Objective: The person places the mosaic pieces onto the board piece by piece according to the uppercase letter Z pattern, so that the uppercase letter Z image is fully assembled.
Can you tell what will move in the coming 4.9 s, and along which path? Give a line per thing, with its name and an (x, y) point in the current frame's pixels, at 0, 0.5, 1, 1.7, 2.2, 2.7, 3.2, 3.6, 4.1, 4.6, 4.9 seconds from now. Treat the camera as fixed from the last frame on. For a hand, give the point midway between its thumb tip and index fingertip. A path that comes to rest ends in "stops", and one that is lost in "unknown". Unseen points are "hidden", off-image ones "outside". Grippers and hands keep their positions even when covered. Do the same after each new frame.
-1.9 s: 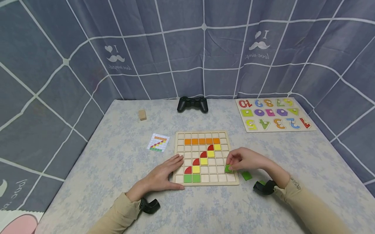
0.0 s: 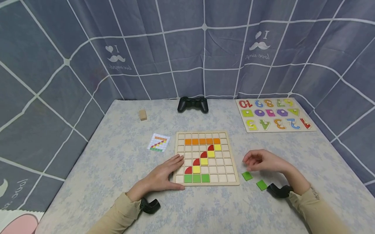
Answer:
green square mosaic tile: (247, 176) (247, 176) (247, 176) (247, 176) (247, 175) (235, 173) (215, 174) (214, 178) stops
right hand: (244, 167) (243, 171) (243, 172) (243, 174) (245, 176) (236, 173) (215, 172) (216, 175) (242, 169) (254, 177) (256, 179)

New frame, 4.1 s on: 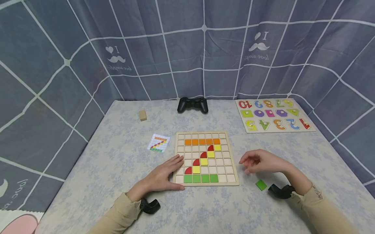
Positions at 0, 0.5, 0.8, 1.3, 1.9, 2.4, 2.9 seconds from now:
green square mosaic tile: (261, 185) (261, 185) (261, 185) (261, 185) (257, 179) (251, 182) (228, 174)
right hand: (241, 169) (254, 177) (256, 180) (256, 182) (255, 181) (250, 181) (229, 173)

